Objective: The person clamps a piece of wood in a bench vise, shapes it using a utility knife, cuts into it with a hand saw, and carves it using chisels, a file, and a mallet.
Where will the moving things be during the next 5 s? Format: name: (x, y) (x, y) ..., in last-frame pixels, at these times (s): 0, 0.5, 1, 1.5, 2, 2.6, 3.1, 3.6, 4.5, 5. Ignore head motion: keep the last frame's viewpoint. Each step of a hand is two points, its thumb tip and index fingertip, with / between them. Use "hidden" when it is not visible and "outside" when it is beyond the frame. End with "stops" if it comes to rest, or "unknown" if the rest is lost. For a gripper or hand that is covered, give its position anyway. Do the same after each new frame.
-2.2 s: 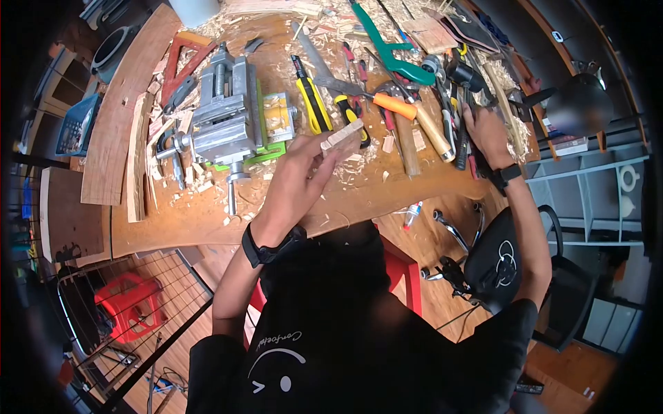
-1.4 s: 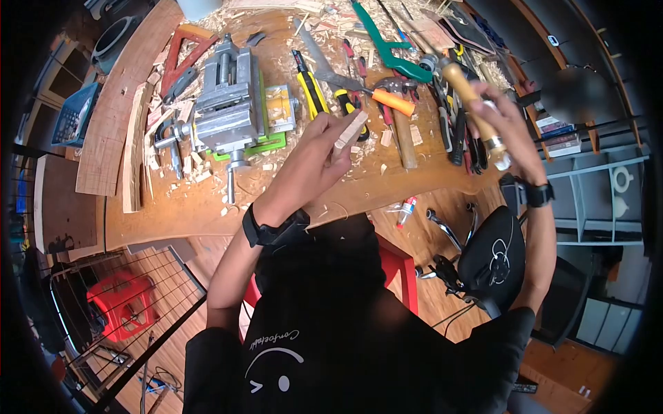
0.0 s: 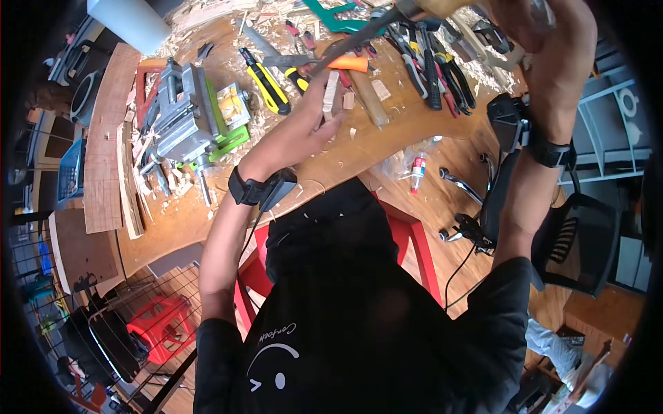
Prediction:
small wooden block: (331, 95) (341, 99) (341, 99) (342, 96) (341, 97) hidden hidden (347, 129) (344, 129) (338, 131)
wooden-handled chisel: (416, 9) (401, 22) (380, 26) (363, 25) (365, 23) (350, 17) (380, 26) (390, 29) (370, 24) (353, 20)
left hand: (345, 116)/(331, 71) (358, 129)/(340, 77) (355, 129)/(338, 76) (353, 130)/(338, 81) (353, 130)/(337, 81) (359, 81)/(359, 75) (384, 98)/(377, 99) (372, 87)/(386, 109) (357, 82)/(359, 117) (343, 81)/(350, 117)

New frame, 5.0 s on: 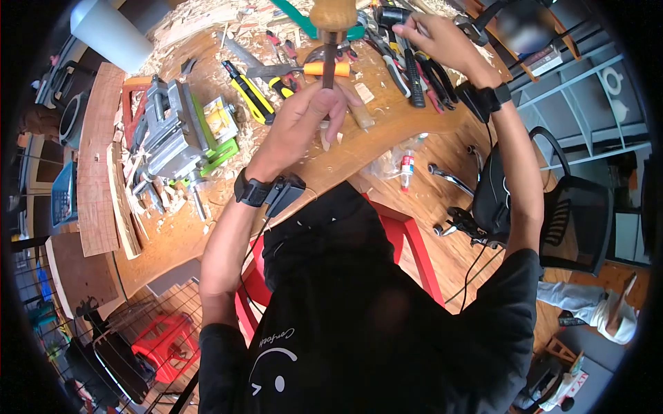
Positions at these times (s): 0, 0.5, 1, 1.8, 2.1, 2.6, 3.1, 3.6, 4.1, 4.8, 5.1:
wooden-handled chisel: (333, 26) (340, 27) (354, 33) (352, 31) (338, 25) (343, 25) (348, 25) (355, 37) (356, 37) (356, 33) (361, 29)
black rubber mallet: (405, 52) (405, 46) (440, 1) hidden hidden hidden hidden hidden hidden hidden hidden
left hand: (327, 88)/(336, 122) (334, 87)/(341, 120) (339, 86)/(353, 117) (327, 87)/(350, 107) (322, 86)/(348, 111) (330, 87)/(354, 106) (335, 89)/(357, 109) (338, 89)/(359, 109) (334, 90)/(361, 102) (333, 87)/(351, 115) (340, 88)/(355, 116)
right hand: (396, 33)/(409, 31) (400, 63)/(420, 66) (443, 29)/(451, 32) unknown

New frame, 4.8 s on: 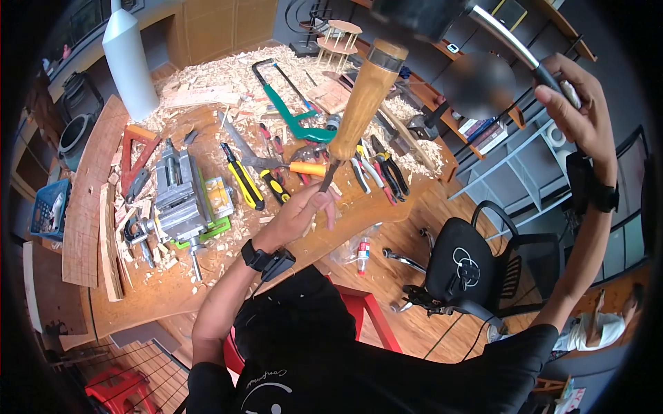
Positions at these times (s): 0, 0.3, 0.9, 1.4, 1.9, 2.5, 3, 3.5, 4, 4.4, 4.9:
small wooden block: (311, 225) (311, 225) (314, 223) (312, 227) (312, 214) (304, 216) (306, 221) (312, 222) (330, 206) (331, 208) (323, 211)
wooden-handled chisel: (341, 151) (345, 148) (347, 150) (340, 146) (244, 118) (236, 113) (235, 111) (236, 100) (207, 113) stops
black rubber mallet: (503, 37) (520, 44) (540, 49) (538, 67) (387, 132) (372, 142) (376, 148) (378, 153) stops
left hand: (323, 191)/(331, 211) (327, 192)/(334, 211) (330, 193)/(338, 211) (328, 193)/(338, 207) (262, 157)/(280, 180) (250, 158)/(268, 181) (246, 161)/(264, 186) (249, 155)/(267, 184) (248, 154)/(266, 174) (256, 162)/(271, 180) (257, 172)/(266, 192)
right hand: (538, 89)/(542, 77) (538, 92)/(536, 75) (557, 97)/(552, 70) (531, 79)/(535, 85) (397, 160)/(404, 162) (376, 162)/(385, 164) (375, 164)/(385, 167) (302, 205)/(294, 208) (319, 190)/(310, 187) (319, 196)/(312, 195) (310, 203)/(312, 204)

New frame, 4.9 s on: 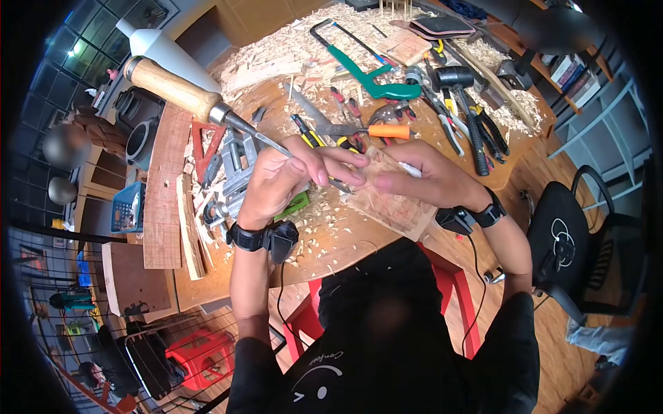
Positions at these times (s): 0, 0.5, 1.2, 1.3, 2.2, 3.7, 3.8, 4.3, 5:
small wooden block: (392, 197) (374, 200) (382, 197) (388, 199) (383, 188) (387, 170) (388, 171) (387, 173) (363, 194)
wooden-handled chisel: (222, 114) (225, 107) (288, 140) (311, 144) (326, 114) (377, 119) (381, 116) (361, 125) (481, 134)
left hand: (295, 161)/(316, 180) (294, 167)/(311, 184) (354, 186)/(356, 200) (361, 189)/(363, 202) (364, 167)/(370, 176) (375, 175)/(378, 150) (378, 175)/(377, 141) (384, 188)/(374, 150) (355, 208)/(353, 184)
right hand: (376, 187)/(384, 183) (357, 190)/(349, 179) (370, 187)/(363, 189) (376, 192)/(371, 196) (378, 189)/(384, 176) (408, 178)/(417, 144) (413, 154)/(414, 101) (250, 12)/(269, 32) (584, 52)/(541, 34)

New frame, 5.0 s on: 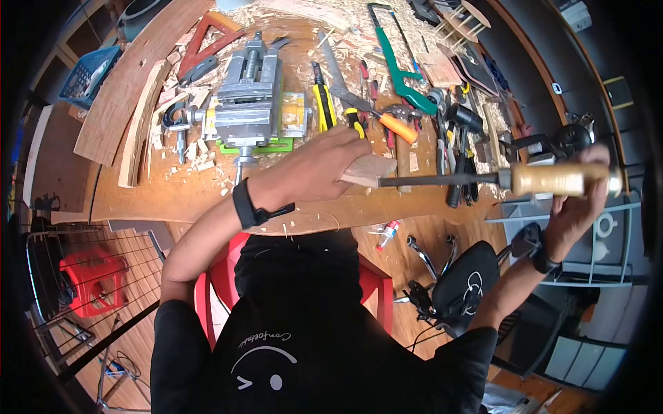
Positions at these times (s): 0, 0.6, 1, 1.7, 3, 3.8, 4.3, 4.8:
small wooden block: (370, 171) (355, 163) (355, 161) (211, 34) (251, 72) (253, 74) (251, 77) (248, 83)
wooden-handled chisel: (506, 179) (484, 219) (481, 225) (466, 187) outside outside outside outside
left hand: (355, 180)/(364, 157) (315, 163)/(339, 125) (316, 145)/(340, 117) (245, 66)/(225, 22) (244, 91)/(238, 60) (244, 95)/(230, 55) (242, 95)/(230, 56) (181, 43)/(211, 45)
right hand: (604, 182)/(583, 152) (539, 236)/(529, 221) (534, 239)/(523, 225) (535, 199)/(523, 195) unknown

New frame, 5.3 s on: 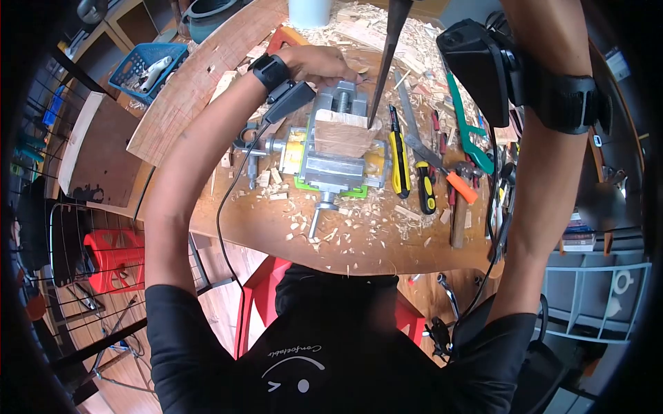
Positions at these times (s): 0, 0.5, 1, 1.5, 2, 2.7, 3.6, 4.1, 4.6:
wooden-handled chisel: (399, 12) (394, 11) (390, 5) (387, 3) (394, 10) outside hidden outside outside
metal vise clamping handle: (348, 77) (336, 70) (344, 75) (348, 77) (351, 78) (350, 78) hidden hidden hidden
left hand: (363, 84)/(348, 83) (348, 57)/(354, 57) (356, 58)/(335, 74) (364, 77)/(336, 84) (358, 77)/(351, 81) (362, 76)/(356, 84) (363, 95)/(363, 94) (361, 87)/(357, 83) (394, 29)/(391, 23)

